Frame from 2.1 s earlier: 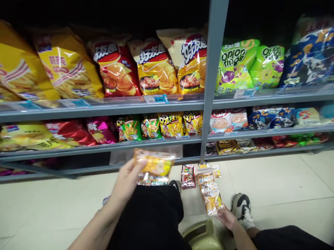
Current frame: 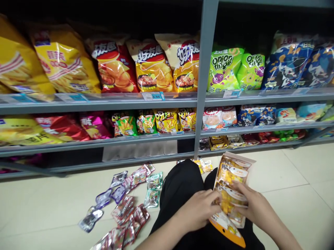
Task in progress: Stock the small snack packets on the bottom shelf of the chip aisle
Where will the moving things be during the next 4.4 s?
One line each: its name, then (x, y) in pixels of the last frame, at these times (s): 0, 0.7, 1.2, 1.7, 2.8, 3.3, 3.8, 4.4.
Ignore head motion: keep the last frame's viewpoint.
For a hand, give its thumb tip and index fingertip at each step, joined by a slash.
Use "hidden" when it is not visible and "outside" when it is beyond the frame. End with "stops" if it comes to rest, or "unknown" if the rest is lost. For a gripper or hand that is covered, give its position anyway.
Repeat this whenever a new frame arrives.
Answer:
cardboard display box of yellow snack packets: (231, 186) (235, 186) (233, 189) (235, 192) (234, 192) (233, 193) (234, 193) (237, 193)
stack of orange-edged yellow snack packets: (226, 222) (237, 224) (235, 218) (239, 219) (235, 214) (235, 211) (235, 209) (239, 211)
left hand: (214, 213)/(219, 212) (229, 216)/(233, 213) (220, 194)/(228, 194) (230, 202)/(239, 204) (237, 175)/(238, 173) (242, 184)/(248, 181) (235, 171)/(236, 172) (236, 176)/(243, 176)
right hand: (240, 206)/(232, 189) (248, 219)/(232, 192) (252, 232)/(234, 204) (236, 224)/(238, 200) (235, 227)/(241, 191) (233, 223)/(243, 188) (235, 228)/(243, 184) (238, 175)/(234, 170)

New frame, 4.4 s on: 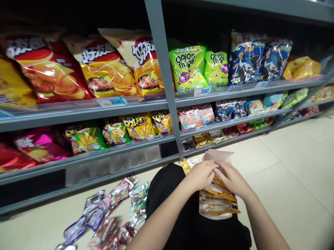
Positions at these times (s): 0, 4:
cardboard display box of yellow snack packets: (216, 187) (229, 185)
stack of orange-edged yellow snack packets: (219, 204) (227, 204)
left hand: (214, 171)/(220, 169) (226, 154)/(228, 144)
right hand: (215, 170)/(212, 165) (243, 163)/(229, 165)

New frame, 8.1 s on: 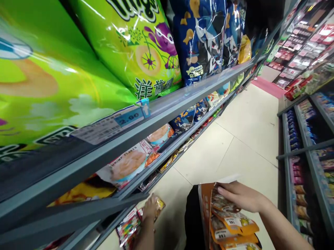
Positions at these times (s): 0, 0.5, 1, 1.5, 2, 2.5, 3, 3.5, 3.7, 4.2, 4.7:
cardboard display box of yellow snack packets: (225, 219) (236, 241) outside outside (245, 247) outside stops
stack of orange-edged yellow snack packets: (237, 240) outside outside outside outside outside stops
small bunch of yellow snack packets: (156, 206) (174, 192) (240, 214) (235, 200) (231, 205) stops
left hand: (156, 211)/(156, 200) (171, 193)/(164, 184) (230, 221)/(236, 207) (234, 207)/(226, 203) outside/(216, 226) outside/(233, 248) (241, 249)/(235, 249) outside outside outside outside
right hand: (218, 189)/(212, 188) (229, 234)/(214, 203) outside/(224, 230) (281, 237)/(264, 227) (267, 241)/(246, 211) (275, 249)/(260, 237) outside/(256, 243) outside outside/(267, 248) outside outside

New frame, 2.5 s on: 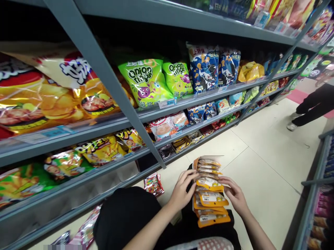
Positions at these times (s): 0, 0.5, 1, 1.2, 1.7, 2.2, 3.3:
left hand: (195, 182)/(199, 174) (204, 180)/(202, 183) (200, 197)/(201, 190) (199, 186)/(199, 186) (192, 197)/(195, 194) (197, 188)/(197, 189) (194, 228)/(197, 210)
right hand: (224, 188)/(219, 182) (220, 187)/(214, 182) (228, 194)/(228, 192) (220, 192)/(222, 191) (226, 203)/(220, 195) (214, 192)/(211, 190) (231, 213)/(230, 206)

